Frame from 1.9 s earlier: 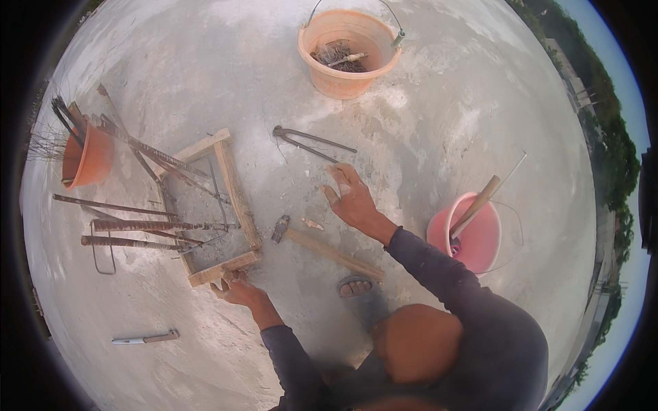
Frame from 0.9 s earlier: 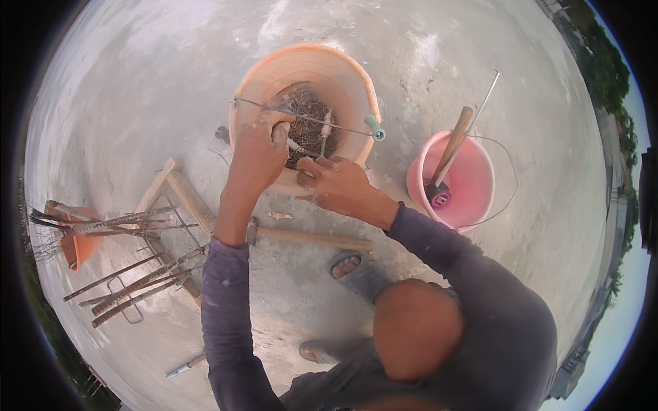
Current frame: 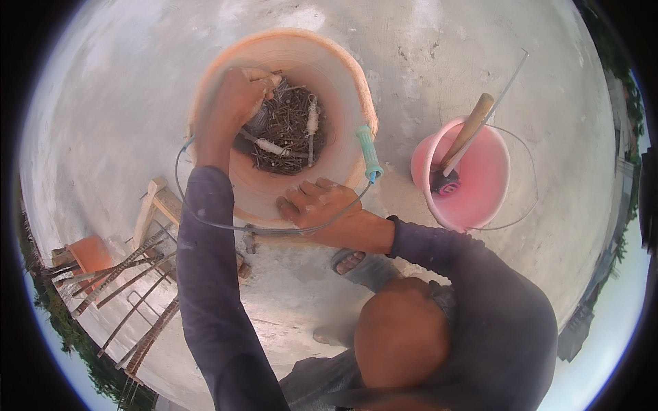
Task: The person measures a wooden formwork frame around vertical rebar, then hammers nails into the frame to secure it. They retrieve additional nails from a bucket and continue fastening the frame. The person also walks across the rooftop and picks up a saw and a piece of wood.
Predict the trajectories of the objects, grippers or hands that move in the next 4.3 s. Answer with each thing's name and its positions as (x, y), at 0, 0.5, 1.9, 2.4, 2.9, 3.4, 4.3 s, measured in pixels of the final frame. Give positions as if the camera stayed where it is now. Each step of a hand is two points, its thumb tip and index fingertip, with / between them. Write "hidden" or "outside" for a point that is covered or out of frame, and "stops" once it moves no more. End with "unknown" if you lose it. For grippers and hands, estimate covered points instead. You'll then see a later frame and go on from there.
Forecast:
left hand: (274, 83)/(268, 89) (275, 100)/(269, 94) (276, 179)/(275, 172) (282, 124)/(278, 110) (281, 175)/(285, 168) (286, 140)/(277, 126) (278, 136)/(272, 128)

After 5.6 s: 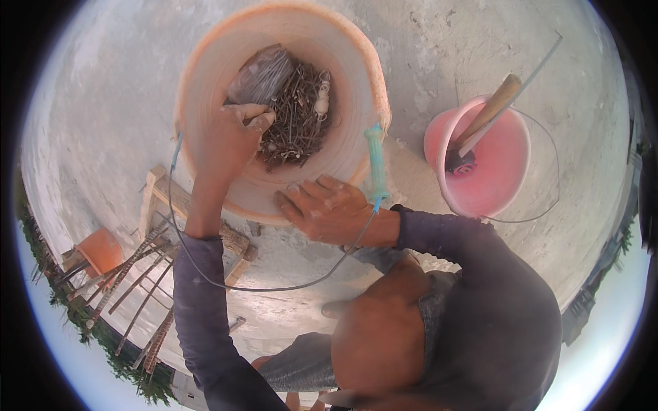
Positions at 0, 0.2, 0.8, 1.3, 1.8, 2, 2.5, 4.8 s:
pale orange bucket of nails: (283, 111) (281, 112) (282, 114) (283, 113) (283, 113) (282, 114) (281, 112) (277, 126)
shiny steel nail: hidden hidden hidden (288, 81) (291, 96) hidden hidden hidden
left hand: (270, 114)/(263, 113) (265, 90)/(265, 101) (287, 123)/(274, 130) (262, 110)/(266, 107) (276, 125)/(274, 96) (256, 94)/(250, 75) (299, 117)/(295, 108) (240, 211)/(236, 196)
right hand: (302, 214)/(286, 194) (301, 213)/(284, 196) (303, 214)/(286, 197) (302, 213)/(284, 195) (300, 211)/(287, 194) (300, 209)/(283, 194) (300, 208)/(288, 196) (300, 219)/(281, 208)

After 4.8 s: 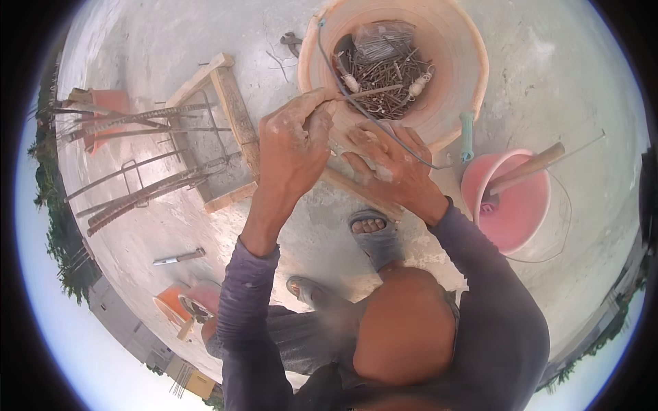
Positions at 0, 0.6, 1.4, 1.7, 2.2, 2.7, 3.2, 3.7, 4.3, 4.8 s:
wooden-handled hammer: (356, 189) (324, 163) (332, 160) (340, 169) (329, 185) (303, 182) (281, 198) (272, 202) stops
long rusty nail: (370, 92) (248, 203) (253, 190) (255, 186) (255, 189) (254, 188) (258, 183) stops
left hand: (330, 107)/(327, 97) (243, 206)/(235, 199) (257, 190)/(252, 186) (260, 187)/(252, 182) (259, 187)/(250, 185) (257, 188)/(250, 187) (260, 187)/(249, 184) stops
right hand: (358, 156)/(355, 132) (355, 180)/(351, 153) (355, 175)/(347, 150) (352, 182)/(349, 166) (344, 206)/(346, 192) (328, 205)/(329, 184) (305, 216)/(304, 188) (292, 216)/(296, 184) stops

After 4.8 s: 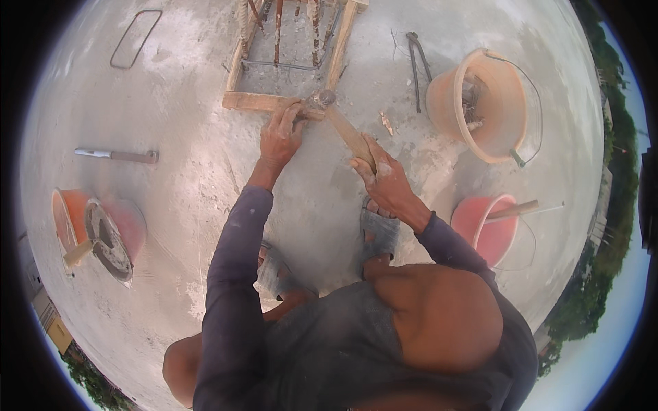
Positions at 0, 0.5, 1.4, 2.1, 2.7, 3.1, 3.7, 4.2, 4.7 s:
wooden-handled hammer: (347, 133) (352, 127) (346, 134) (364, 165) (352, 167) (357, 161) (363, 155) (365, 144) (373, 162)
left hand: (303, 122)/(299, 103) (306, 119)/(297, 95) (301, 120)/(296, 99) (292, 101)/(292, 82) (451, 92)/(447, 92) (447, 123)/(445, 123) (467, 117)/(459, 113) (470, 116)/(461, 110) (497, 138)/(493, 131)
right hand: (351, 162)/(364, 134) (353, 150)/(365, 132) (360, 158)/(360, 137) (372, 193)/(371, 185) (363, 199)/(361, 188) (372, 198)/(372, 188) (462, 185)/(463, 177) (422, 200)/(423, 189) (386, 198)/(389, 183)

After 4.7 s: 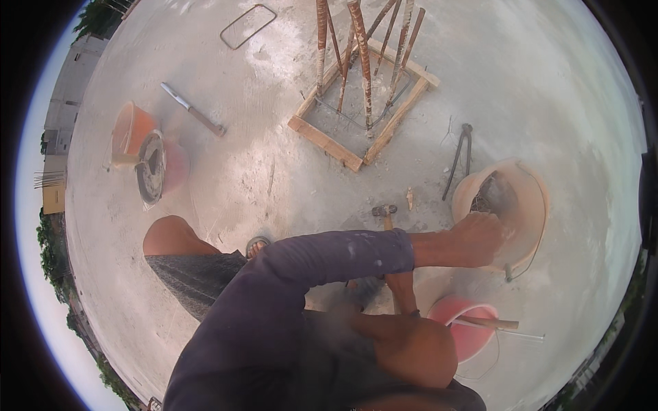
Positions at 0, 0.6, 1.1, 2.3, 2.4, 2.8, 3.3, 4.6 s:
wooden-handled hammer: (388, 225) (375, 237) (359, 228) (321, 147) (314, 142) (310, 140) (313, 146) (363, 219)
long steel nail: hidden (308, 149) (295, 147) (302, 137) (303, 136) (304, 135) (305, 135) hidden
left hand: (493, 247)/(493, 239) (310, 162)/(312, 153) (296, 147)/(294, 141) (300, 140)/(302, 132) (300, 141)/(302, 132) (302, 141)/(304, 134) (304, 142)/(306, 133) (327, 289)/(326, 289)
right hand: (383, 260)/(393, 249) (368, 262)/(375, 256) (354, 259)/(366, 247) (325, 182)/(340, 154) (319, 177)/(332, 147) (312, 173)/(326, 144) (315, 175)/(327, 147) (383, 238)/(388, 218)

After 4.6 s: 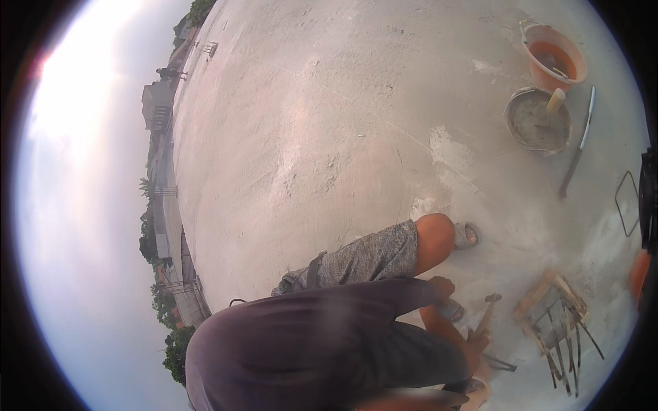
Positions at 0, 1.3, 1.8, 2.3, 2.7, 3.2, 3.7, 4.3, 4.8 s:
wooden-handled hammer: (485, 317) (401, 233) hidden hidden hidden hidden hidden hidden hidden
left hand: (446, 300)/(445, 296) (207, 196)/(214, 194) (209, 213)/(216, 214) (217, 155)/(220, 159) (170, 116)/(173, 117) (190, 127)/(191, 129) (178, 111)/(180, 112) (179, 120)/(180, 121) (175, 116)/(176, 116)
right hand: (472, 331)/(482, 331) (386, 249)/(413, 250) (317, 82)/(327, 74) (206, 86)/(210, 85) (202, 83)/(205, 84) (199, 76)/(200, 76) (193, 80)/(195, 78) (184, 89)/(185, 89) (183, 93)/(183, 93)

